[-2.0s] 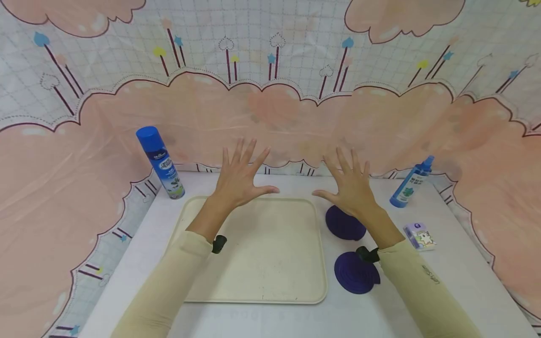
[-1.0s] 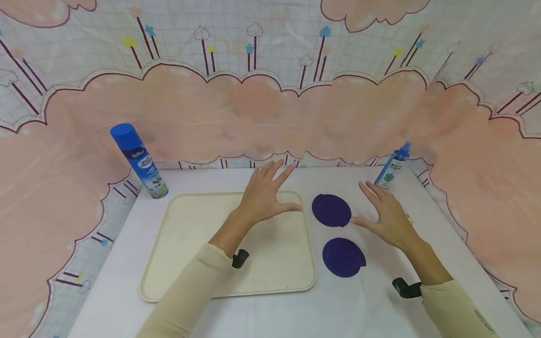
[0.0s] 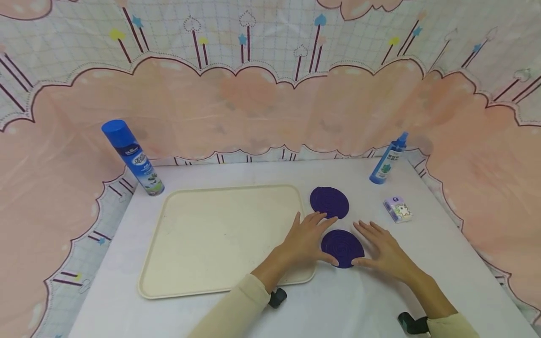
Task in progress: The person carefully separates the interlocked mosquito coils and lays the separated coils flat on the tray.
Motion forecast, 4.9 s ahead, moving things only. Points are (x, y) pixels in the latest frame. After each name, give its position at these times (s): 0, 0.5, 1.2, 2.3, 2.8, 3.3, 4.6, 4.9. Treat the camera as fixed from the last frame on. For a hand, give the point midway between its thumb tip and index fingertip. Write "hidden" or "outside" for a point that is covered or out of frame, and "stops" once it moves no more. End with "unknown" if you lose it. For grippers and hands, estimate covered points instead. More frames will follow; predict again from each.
small purple mosquito coil: (342, 248) (342, 248) (343, 249) (342, 245) (336, 229) (315, 203) (256, 184) (254, 187)
small purple mosquito coil: (342, 248) (342, 248) (343, 249) (342, 245) (336, 229) (315, 203) (256, 184) (254, 187)
left hand: (332, 240) (327, 250) (326, 252) (325, 248) (319, 231) (298, 206) (238, 186) (235, 191)
right hand: (346, 242) (345, 252) (348, 253) (349, 246) (345, 229) (324, 205) (265, 184) (263, 188)

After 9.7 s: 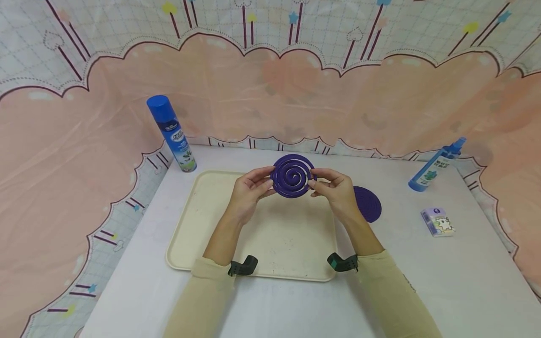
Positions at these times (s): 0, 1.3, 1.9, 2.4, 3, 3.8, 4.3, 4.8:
small purple mosquito coil: (292, 176) (250, 172) (247, 185) (247, 190) stops
small purple mosquito coil: (295, 176) (304, 170) (291, 187) (288, 191) stops
left hand: (267, 176) (229, 171) (228, 181) (230, 189) (232, 193) stops
right hand: (305, 178) (311, 172) (297, 185) (292, 192) stops

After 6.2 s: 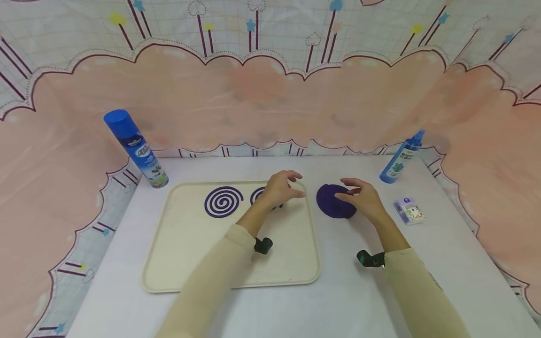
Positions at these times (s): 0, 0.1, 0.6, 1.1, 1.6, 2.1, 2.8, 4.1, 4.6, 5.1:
large purple mosquito coil: (336, 201) (336, 201) (336, 201) (338, 201) (338, 201) (338, 202) (338, 200) (336, 192) (326, 176) (307, 162)
large purple mosquito coil: (336, 201) (336, 201) (336, 201) (338, 201) (338, 201) (338, 202) (338, 200) (336, 192) (326, 176) (307, 162)
left hand: (298, 186) (303, 188) (319, 193) (323, 200) (323, 202) (322, 202) (321, 202) (318, 192) (308, 178) (289, 165)
right hand: (333, 187) (337, 190) (346, 197) (343, 201) (342, 204) (343, 202) (342, 200) (341, 189) (333, 176) (315, 162)

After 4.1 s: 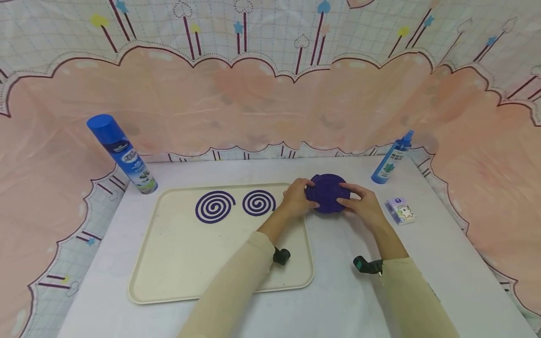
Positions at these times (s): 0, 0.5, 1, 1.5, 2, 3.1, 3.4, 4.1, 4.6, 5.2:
large purple mosquito coil: (328, 193) (318, 178) (298, 164) (274, 161) (256, 169) (255, 182) (255, 183) (255, 184) (257, 188) (258, 189)
large purple mosquito coil: (328, 193) (318, 178) (298, 164) (274, 161) (256, 169) (255, 182) (256, 182) (257, 184) (259, 187) (261, 189)
left hand: (310, 194) (301, 180) (280, 168) (255, 166) (236, 174) (234, 186) (232, 187) (235, 189) (236, 194) (237, 197)
right hand: (333, 191) (325, 177) (306, 165) (284, 161) (267, 170) (269, 180) (269, 181) (269, 181) (270, 182) (273, 185)

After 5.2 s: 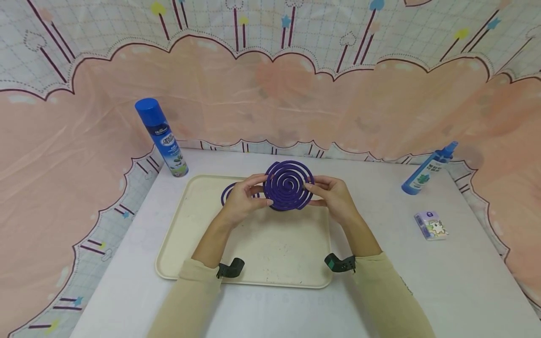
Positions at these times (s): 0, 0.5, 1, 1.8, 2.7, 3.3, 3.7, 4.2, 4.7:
large purple mosquito coil: (287, 185) (287, 185) (281, 184) (243, 199) (235, 234) stops
large purple mosquito coil: (290, 185) (291, 185) (293, 184) (303, 201) (292, 232) (289, 235) stops
left hand: (265, 190) (266, 190) (261, 186) (226, 200) (218, 234) (218, 238) stops
right hand: (301, 183) (301, 183) (306, 177) (312, 199) (300, 230) (296, 235) stops

